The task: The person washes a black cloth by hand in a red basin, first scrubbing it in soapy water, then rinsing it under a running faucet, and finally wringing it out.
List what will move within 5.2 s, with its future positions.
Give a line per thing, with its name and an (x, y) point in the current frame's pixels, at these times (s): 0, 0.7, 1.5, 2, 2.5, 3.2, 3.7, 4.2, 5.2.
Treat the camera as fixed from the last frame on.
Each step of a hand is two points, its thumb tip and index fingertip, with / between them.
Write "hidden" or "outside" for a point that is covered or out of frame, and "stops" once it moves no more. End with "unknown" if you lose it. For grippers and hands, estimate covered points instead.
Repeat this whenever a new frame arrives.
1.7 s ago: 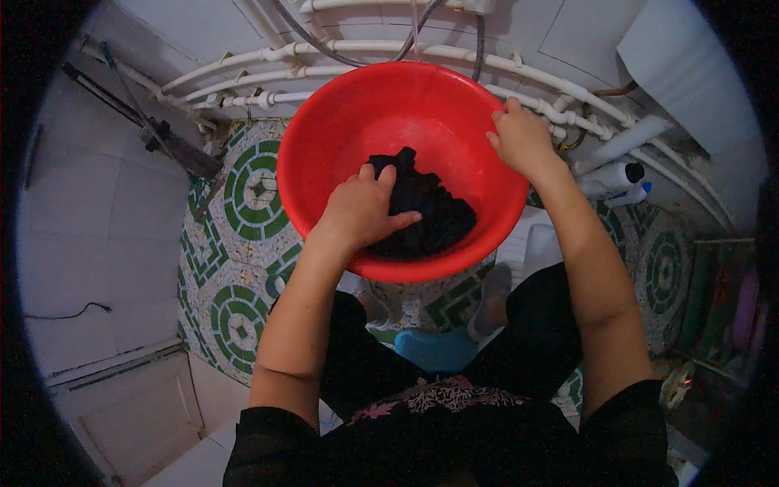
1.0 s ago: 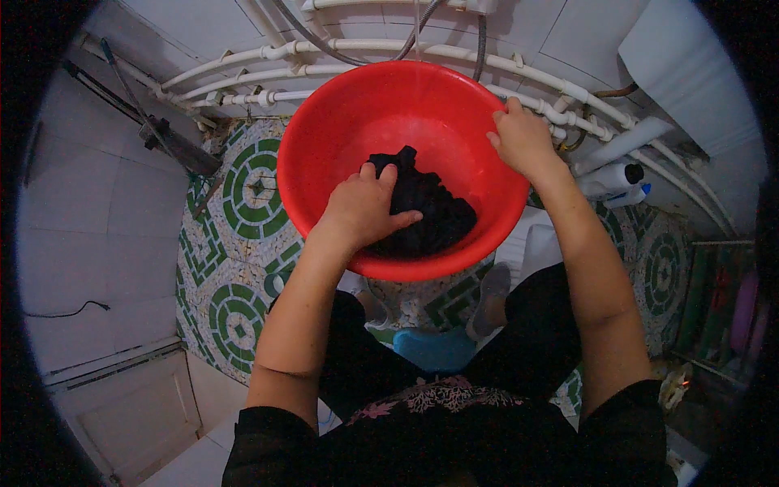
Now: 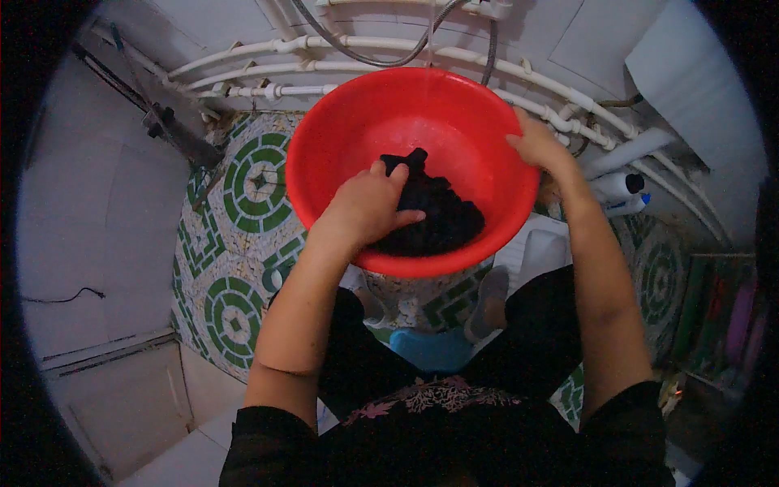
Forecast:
right hand: (508, 137)/(513, 109) (510, 136)/(513, 115) (513, 135)/(517, 113) (512, 135)/(515, 114) (516, 139)/(517, 119) (520, 135)/(520, 128) (521, 137)/(518, 128) (513, 136)/(516, 118) (512, 135)/(516, 120)

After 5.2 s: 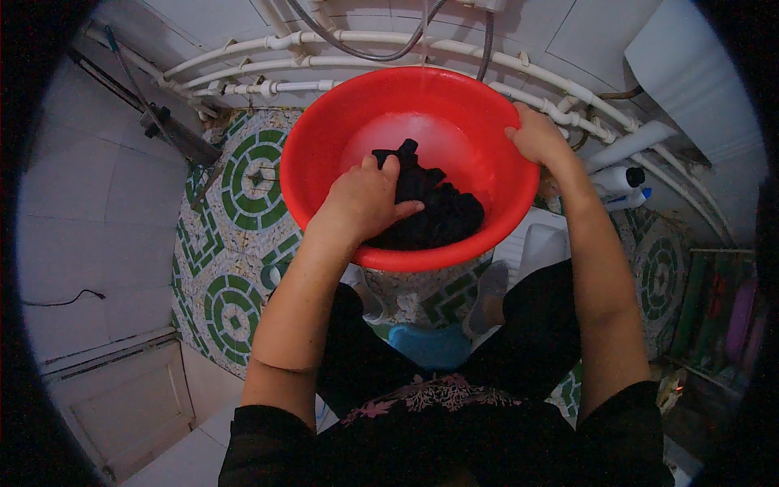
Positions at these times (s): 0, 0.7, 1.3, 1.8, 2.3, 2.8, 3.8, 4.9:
left hand: (415, 207)/(388, 165) (417, 207)/(390, 163) (415, 207)/(389, 166) (415, 207)/(389, 165) (421, 213)/(423, 163) (418, 212)/(417, 162) (418, 213)/(412, 164) (418, 213)/(411, 162)

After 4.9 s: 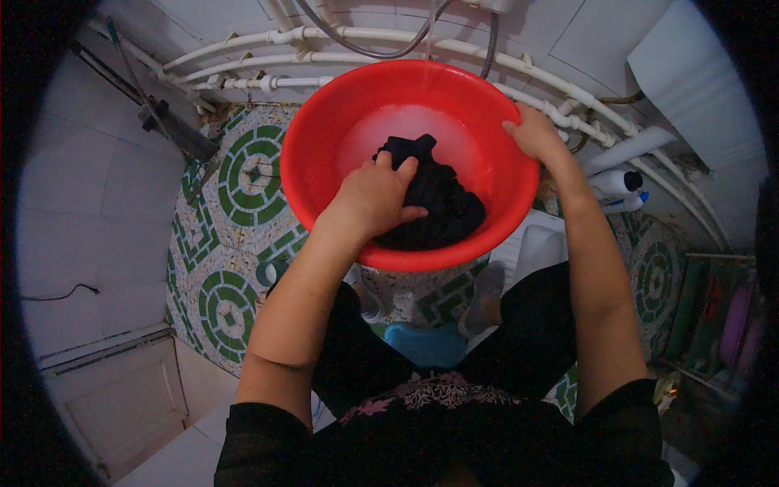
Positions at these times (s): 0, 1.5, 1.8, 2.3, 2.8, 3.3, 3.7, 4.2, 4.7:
black cloth: (432, 197) (430, 201) (409, 175) (406, 139) (393, 169) (428, 160) (415, 154) (432, 171) (419, 150)
left hand: (418, 212)/(413, 161) (412, 192)/(411, 160) (394, 135)/(387, 125) (384, 65)/(396, 66) (341, 120)/(327, 107) (314, 150)/(300, 131) (317, 149)/(302, 129) (331, 150)/(305, 132) (315, 139)/(301, 134)
right hand: (506, 122)/(512, 113) (506, 123)/(514, 114) (494, 132)/(498, 105) (431, 167)/(432, 143) (387, 162)/(383, 102) (395, 143)/(396, 110) (413, 131)/(410, 118) (391, 168)/(381, 132) (402, 107)/(401, 98)

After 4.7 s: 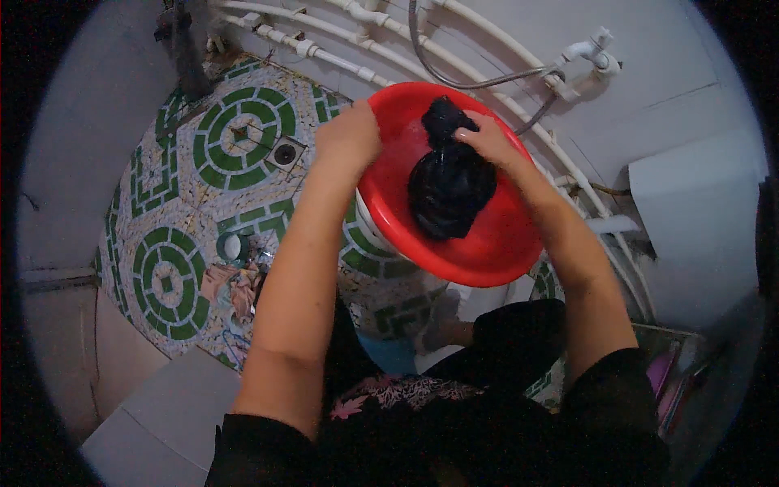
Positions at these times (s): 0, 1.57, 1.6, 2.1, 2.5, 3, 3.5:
black cloth: (450, 177) (460, 178) (461, 181) (439, 202) (439, 188) (445, 183) (431, 190)
right hand: (455, 136)/(451, 125) (511, 177)/(500, 171) (509, 192)/(498, 187) (406, 173)/(413, 142) (429, 139)/(432, 139) (433, 187)/(432, 152) (406, 154)/(425, 144)

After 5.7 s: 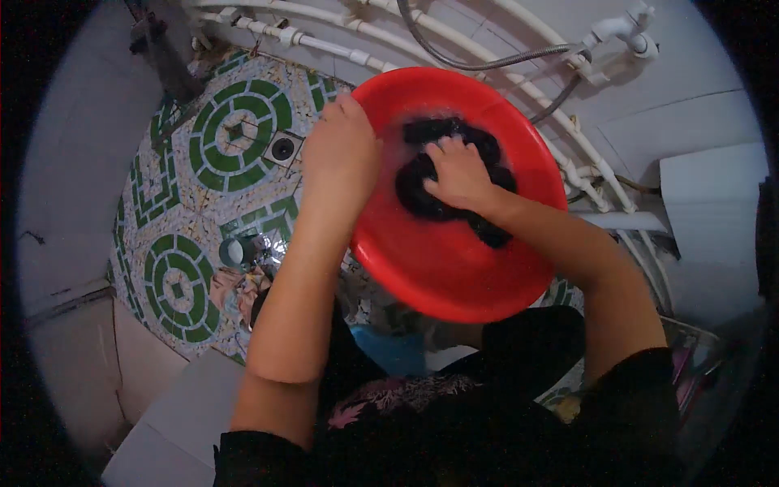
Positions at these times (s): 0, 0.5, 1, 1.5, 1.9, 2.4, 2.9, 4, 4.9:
black cloth: (450, 183) (466, 176) (546, 106) (458, 193) (457, 208) (464, 195) (474, 218) (466, 205) (517, 118)
left hand: (372, 140)/(343, 110) (372, 129)/(350, 106) (362, 123)/(352, 107) (370, 126)/(351, 104) (377, 136)/(349, 106) (370, 127)/(353, 105) (378, 136)/(351, 108) (362, 127)/(346, 108) (360, 122)/(349, 107)
right hand: (431, 187)/(433, 157) (461, 122)/(464, 118) (657, 45)/(629, 25) (510, 191)/(488, 183) (415, 148)/(423, 120) (441, 119)/(441, 114) (462, 197)/(462, 165) (469, 207)/(464, 173) (575, 57)/(559, 60)

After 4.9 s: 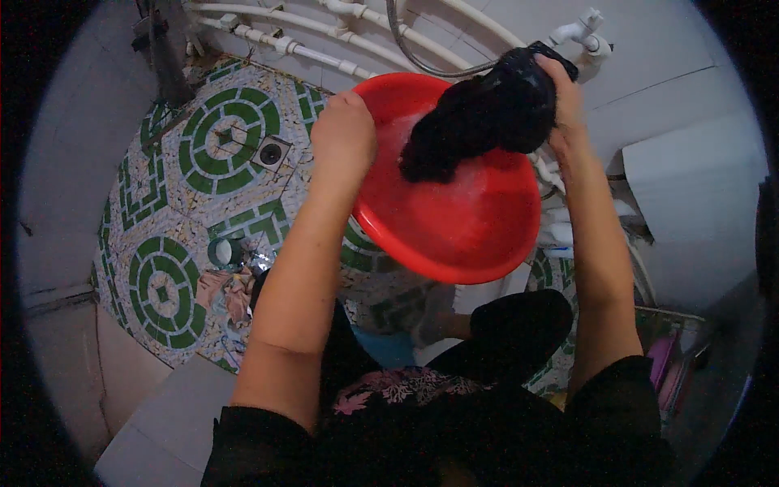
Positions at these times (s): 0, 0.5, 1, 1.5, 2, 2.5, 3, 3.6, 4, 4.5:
black cloth: (489, 112) (431, 191) (425, 195) (434, 190) (427, 184) (443, 179) (422, 186) (438, 178) (426, 181) (427, 167)
left hand: (355, 119)/(345, 106) (360, 125)/(345, 105) (374, 127)/(352, 103) (361, 128)/(344, 107) (372, 133)/(349, 103) (371, 128)/(346, 103) (356, 133)/(336, 108) (373, 130)/(347, 103) (368, 136)/(340, 100) (375, 133)/(348, 103)
right hand: (536, 60)/(524, 64) (468, 181)/(457, 172) (401, 152)/(414, 120) (456, 208)/(444, 177) (416, 125)/(422, 120) (470, 198)/(451, 164) (400, 147)/(410, 128) (460, 199)/(451, 168) (419, 166)/(425, 148) (459, 113)/(449, 124)

